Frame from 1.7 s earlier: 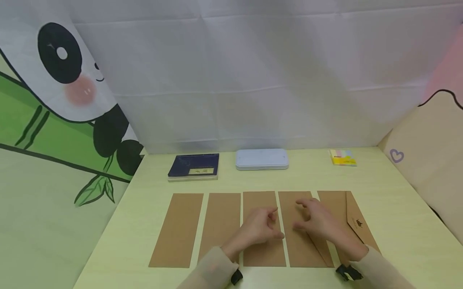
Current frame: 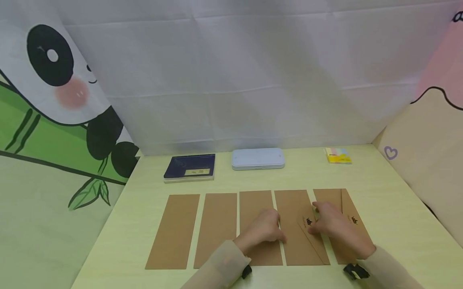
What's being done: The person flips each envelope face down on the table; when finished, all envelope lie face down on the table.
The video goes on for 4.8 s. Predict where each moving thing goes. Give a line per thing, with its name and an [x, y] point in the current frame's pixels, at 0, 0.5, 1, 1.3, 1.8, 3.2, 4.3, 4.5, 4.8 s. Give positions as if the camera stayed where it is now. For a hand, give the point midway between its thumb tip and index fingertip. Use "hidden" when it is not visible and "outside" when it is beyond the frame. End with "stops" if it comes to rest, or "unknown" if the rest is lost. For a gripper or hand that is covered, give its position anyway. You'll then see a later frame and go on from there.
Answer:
left hand: [274, 236] [274, 235] [279, 236] [283, 235] [285, 234] [292, 214] [285, 209] [281, 209] [276, 212]
right hand: [303, 216] [305, 214] [308, 211] [309, 205] [306, 206] [293, 213] [298, 212] [299, 214] [299, 217]

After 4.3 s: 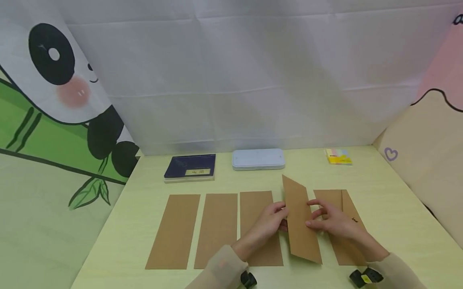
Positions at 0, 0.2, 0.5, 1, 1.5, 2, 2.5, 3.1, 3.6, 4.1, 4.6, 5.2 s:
left hand: [286, 210] [281, 209] [276, 213] [277, 229] [278, 229] [285, 229] [314, 221] [314, 225] [318, 231] [317, 230] [320, 231] [323, 233]
right hand: [299, 212] [300, 215] [300, 218] [301, 218] [302, 219] [309, 214] [331, 214] [346, 217] [347, 220] [347, 219] [348, 219] [354, 217]

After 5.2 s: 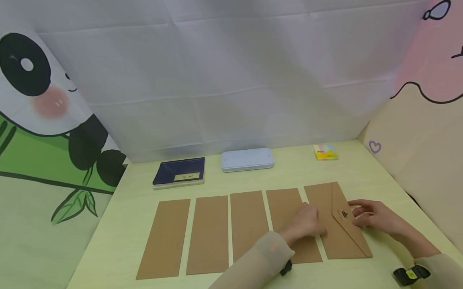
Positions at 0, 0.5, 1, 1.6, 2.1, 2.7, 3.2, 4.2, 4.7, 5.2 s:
left hand: [313, 229] [314, 229] [321, 223] [327, 217] [332, 216] [329, 207] [323, 201] [312, 213] [316, 223] [316, 226]
right hand: [342, 211] [345, 207] [344, 205] [336, 206] [329, 208] [328, 207] [328, 209] [332, 211] stops

